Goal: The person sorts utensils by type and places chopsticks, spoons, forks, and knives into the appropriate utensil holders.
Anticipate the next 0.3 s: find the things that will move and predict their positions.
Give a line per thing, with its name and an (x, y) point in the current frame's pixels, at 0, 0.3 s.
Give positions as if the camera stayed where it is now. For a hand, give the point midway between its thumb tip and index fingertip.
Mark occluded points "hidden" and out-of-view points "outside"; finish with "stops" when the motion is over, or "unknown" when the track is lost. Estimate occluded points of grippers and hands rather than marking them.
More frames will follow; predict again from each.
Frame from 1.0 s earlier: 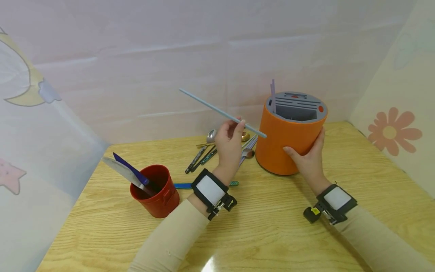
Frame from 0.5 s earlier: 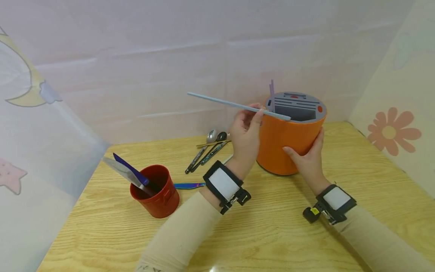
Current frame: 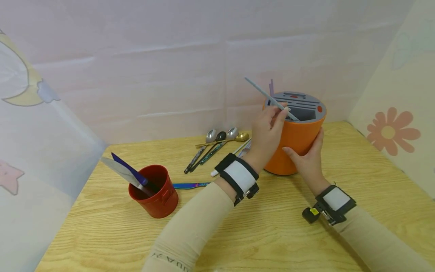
light blue chopstick: (272, 99) (281, 98)

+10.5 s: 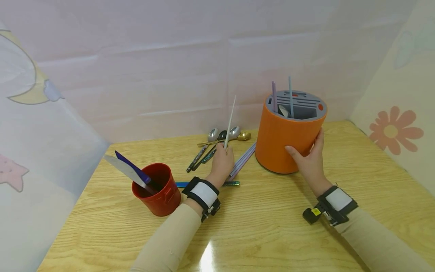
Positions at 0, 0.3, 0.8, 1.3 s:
pale green chopstick: (230, 125) (232, 110) (237, 101) hidden
left hand: (233, 146) (242, 136) (258, 116) unknown

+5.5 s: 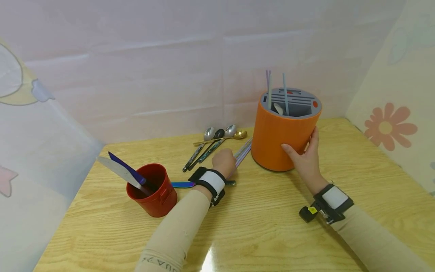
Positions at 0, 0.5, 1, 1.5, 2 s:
light blue chopstick: (241, 153) (230, 118) (227, 111) (214, 108) hidden
left hand: (237, 160) (233, 136) (234, 133) (231, 119) unknown

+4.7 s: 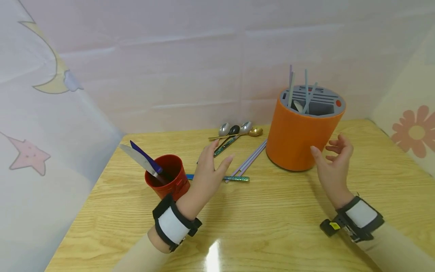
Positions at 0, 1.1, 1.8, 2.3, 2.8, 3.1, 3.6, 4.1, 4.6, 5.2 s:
iridescent table knife: (225, 178) (225, 178) (225, 178) (225, 178) (225, 178) (212, 176) (212, 159) (197, 130) (185, 134) (175, 150)
left hand: (230, 148) (202, 173) (165, 187) (166, 176) (174, 173) stops
right hand: (331, 141) (275, 150) (255, 156) (237, 165) (223, 176) (221, 179) (222, 167) (200, 146) (184, 151) (178, 161)

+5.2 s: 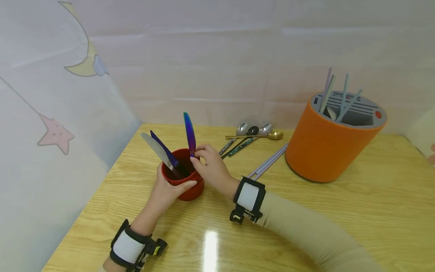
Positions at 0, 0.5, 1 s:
iridescent table knife: (192, 146) (174, 150) (174, 150)
right hand: (195, 158) (205, 160) unknown

